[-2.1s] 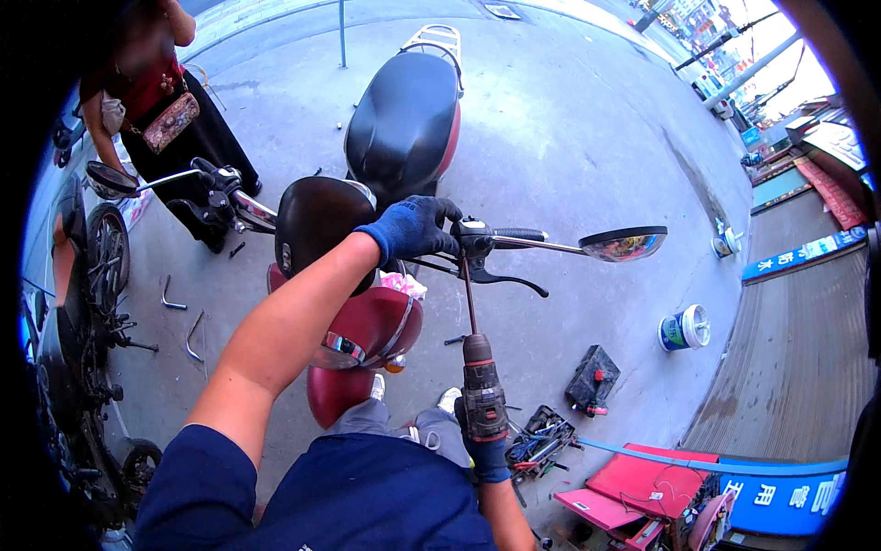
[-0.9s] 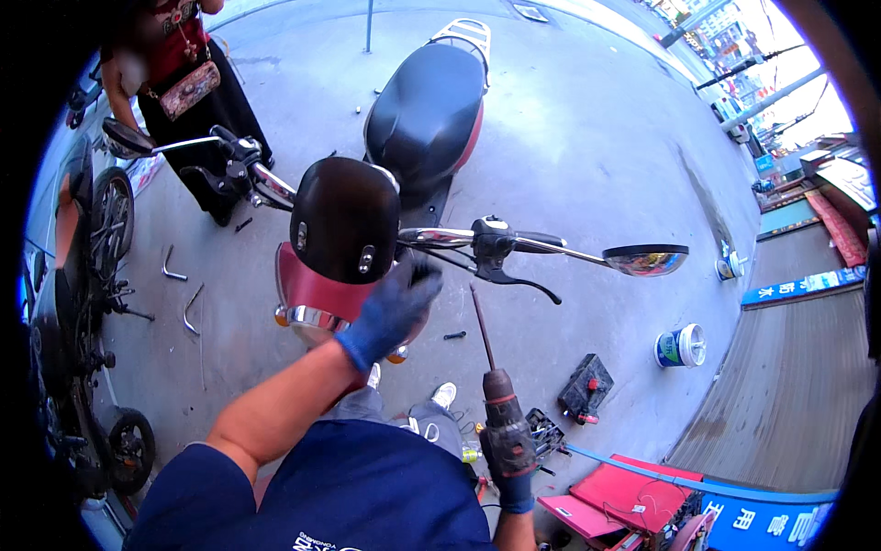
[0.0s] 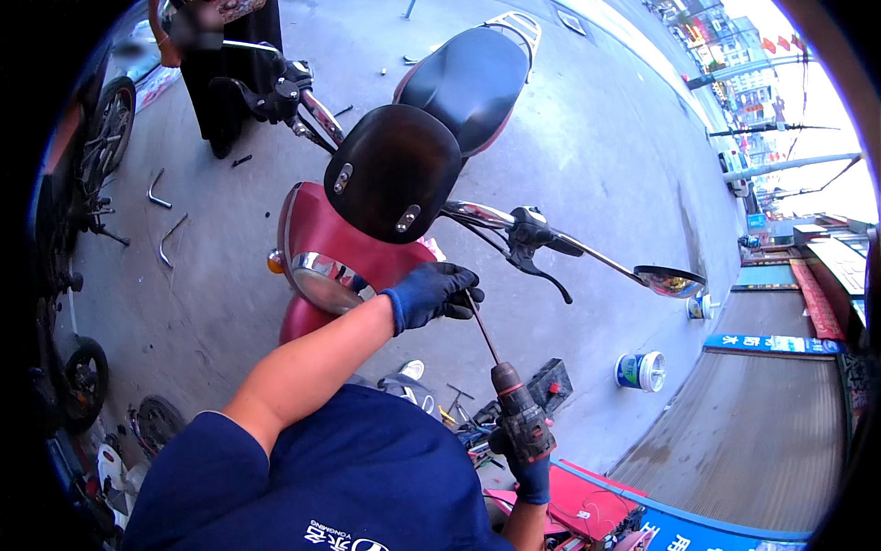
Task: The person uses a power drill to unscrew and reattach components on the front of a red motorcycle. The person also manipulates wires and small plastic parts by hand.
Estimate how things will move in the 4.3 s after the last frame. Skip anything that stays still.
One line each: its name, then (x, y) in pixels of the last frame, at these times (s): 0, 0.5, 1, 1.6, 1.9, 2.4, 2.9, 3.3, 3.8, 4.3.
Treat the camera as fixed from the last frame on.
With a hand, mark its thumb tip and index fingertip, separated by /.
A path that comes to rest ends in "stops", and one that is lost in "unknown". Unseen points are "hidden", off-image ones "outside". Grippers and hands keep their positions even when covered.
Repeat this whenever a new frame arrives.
red and black cordless drill: (522, 416) (489, 390) (487, 383) (486, 372) (481, 367) (475, 366) (471, 367) (475, 369) (467, 366) (461, 358)
left hand: (471, 274)/(476, 281) (504, 257)/(512, 261) (509, 261)/(516, 261) (500, 245)/(510, 231) (501, 214)/(517, 208) (499, 218)/(512, 215) (497, 216)/(511, 214) (501, 216)/(511, 225) (501, 215)/(511, 218) (487, 208)/(498, 212)
right hand: (495, 439)/(500, 421) (486, 395)/(502, 380) (479, 390)/(499, 373) (485, 379)/(506, 359) (485, 375)/(501, 358) (479, 370)/(495, 355) (480, 372)/(491, 362) (482, 374)/(493, 364) (473, 371)/(486, 362) (469, 364)/(481, 355)

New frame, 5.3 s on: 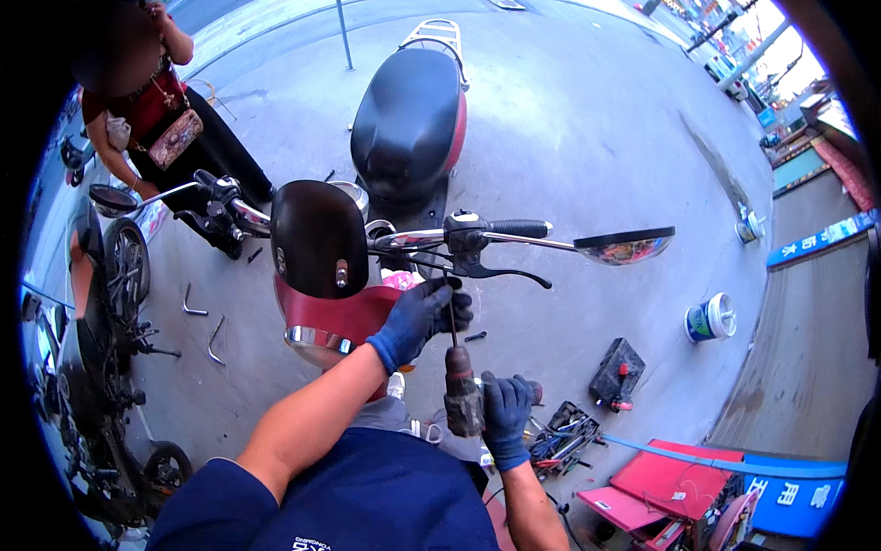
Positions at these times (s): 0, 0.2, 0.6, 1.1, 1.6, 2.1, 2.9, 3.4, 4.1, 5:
red and black cordless drill: (463, 395) (488, 417) (483, 387) (481, 384) (481, 384) (467, 384) (459, 380) (453, 383) (473, 382) (528, 386)
left hand: (449, 286)/(463, 288) (459, 307)/(471, 303) (464, 283)/(470, 286) (461, 279)/(470, 282) (462, 280)/(469, 285) (451, 276)/(448, 285) (467, 198)/(464, 224) (469, 200)/(462, 229) (477, 197)/(470, 224) (494, 270)/(497, 257)
right hand: (486, 397)/(490, 374) (474, 422)/(483, 399) (450, 407)/(455, 383) (450, 401)/(455, 378) (448, 405)/(453, 378) (458, 397)/(469, 372) (465, 382)/(478, 369) (466, 385)/(478, 371) (494, 387)/(499, 362) (528, 389)/(534, 374)

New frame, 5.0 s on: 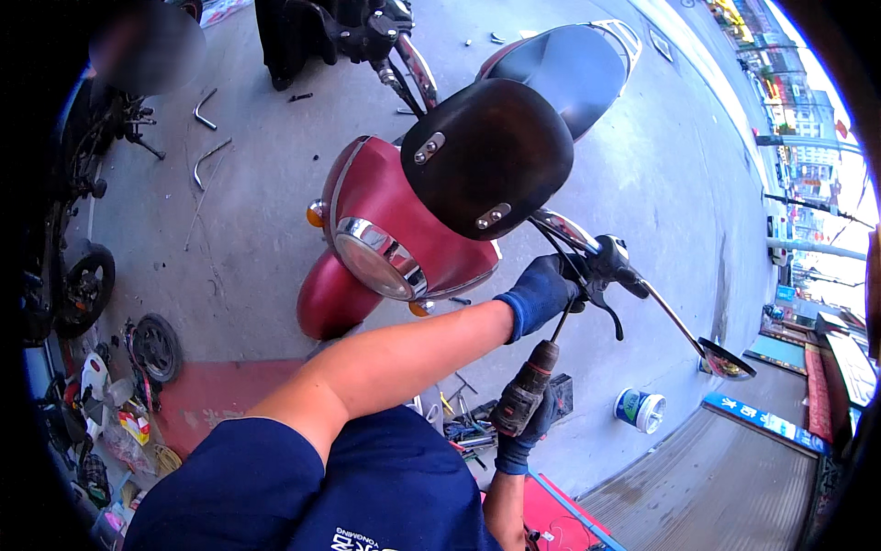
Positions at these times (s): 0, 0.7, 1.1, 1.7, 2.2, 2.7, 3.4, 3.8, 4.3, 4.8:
red and black cordless drill: (526, 391) (525, 390) (518, 386) (516, 387) (497, 374) (482, 360) (487, 361) (477, 374) (495, 372) (499, 371)
left hand: (586, 289)/(590, 278) (578, 287)/(586, 271) (579, 286)/(586, 276) (574, 290)/(579, 274) (579, 268)/(587, 258) (558, 241)/(571, 242) (575, 234)/(586, 237) (559, 276)/(561, 268) (573, 289)/(572, 296) (567, 285)/(564, 290)
right hand: (524, 393)/(537, 384) (523, 392)/(541, 384) (510, 387)/(532, 378) (504, 378)/(518, 369) (490, 373)/(504, 369) (495, 361)/(500, 359) (493, 364)/(511, 352) (484, 387)/(504, 368) (490, 371)/(503, 365) (496, 366)/(516, 357)

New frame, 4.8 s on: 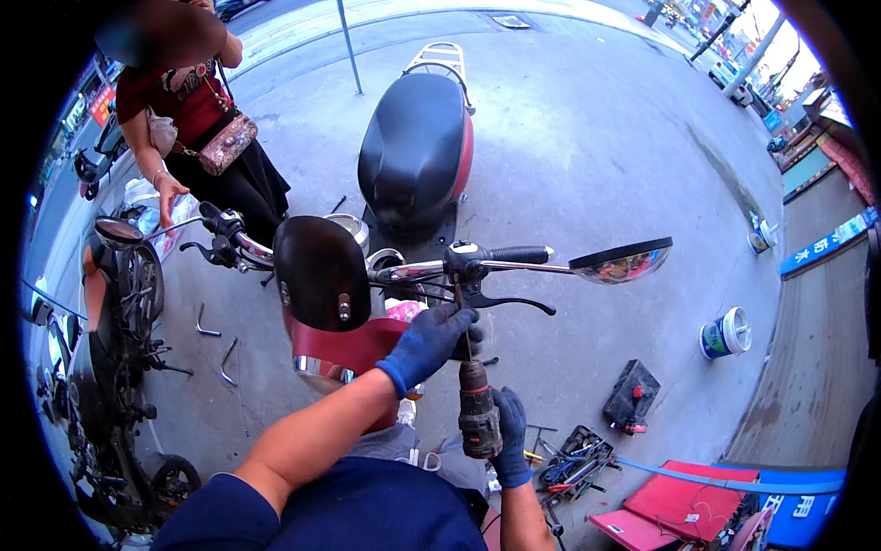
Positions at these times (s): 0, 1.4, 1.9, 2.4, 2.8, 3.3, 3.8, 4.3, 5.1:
red and black cordless drill: (479, 413) (506, 429) (666, 510) (645, 387) (618, 306) (624, 260) (537, 209) (535, 201) (509, 202)
left hand: (463, 311)/(470, 316) (477, 235)/(471, 230) (520, 340)/(550, 298) (497, 308)/(514, 273) (475, 352)/(459, 336) (399, 315)/(410, 300) (393, 322)/(415, 323) (394, 340)/(414, 339) (403, 350)/(414, 350)
right hand: (476, 411)/(486, 394) (527, 436)/(534, 415) (649, 500)/(651, 500) (611, 374)/(614, 366) (617, 322)/(615, 319) (609, 273)/(608, 273) (549, 225)/(548, 225) (546, 212)/(546, 213) (523, 214)/(521, 214)

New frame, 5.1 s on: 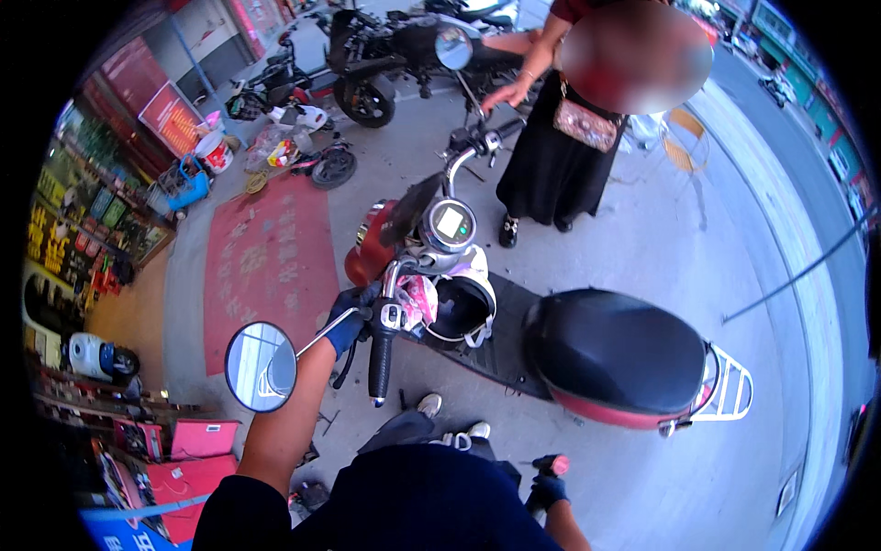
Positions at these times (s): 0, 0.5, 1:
red and black cordless drill: (552, 466) (538, 455) (549, 444)
left hand: (376, 292)/(377, 303) (397, 377)/(347, 342) (412, 361)/(369, 321)
right hand: (533, 477)/(535, 475) (524, 474)/(525, 459) (531, 456)/(532, 446)

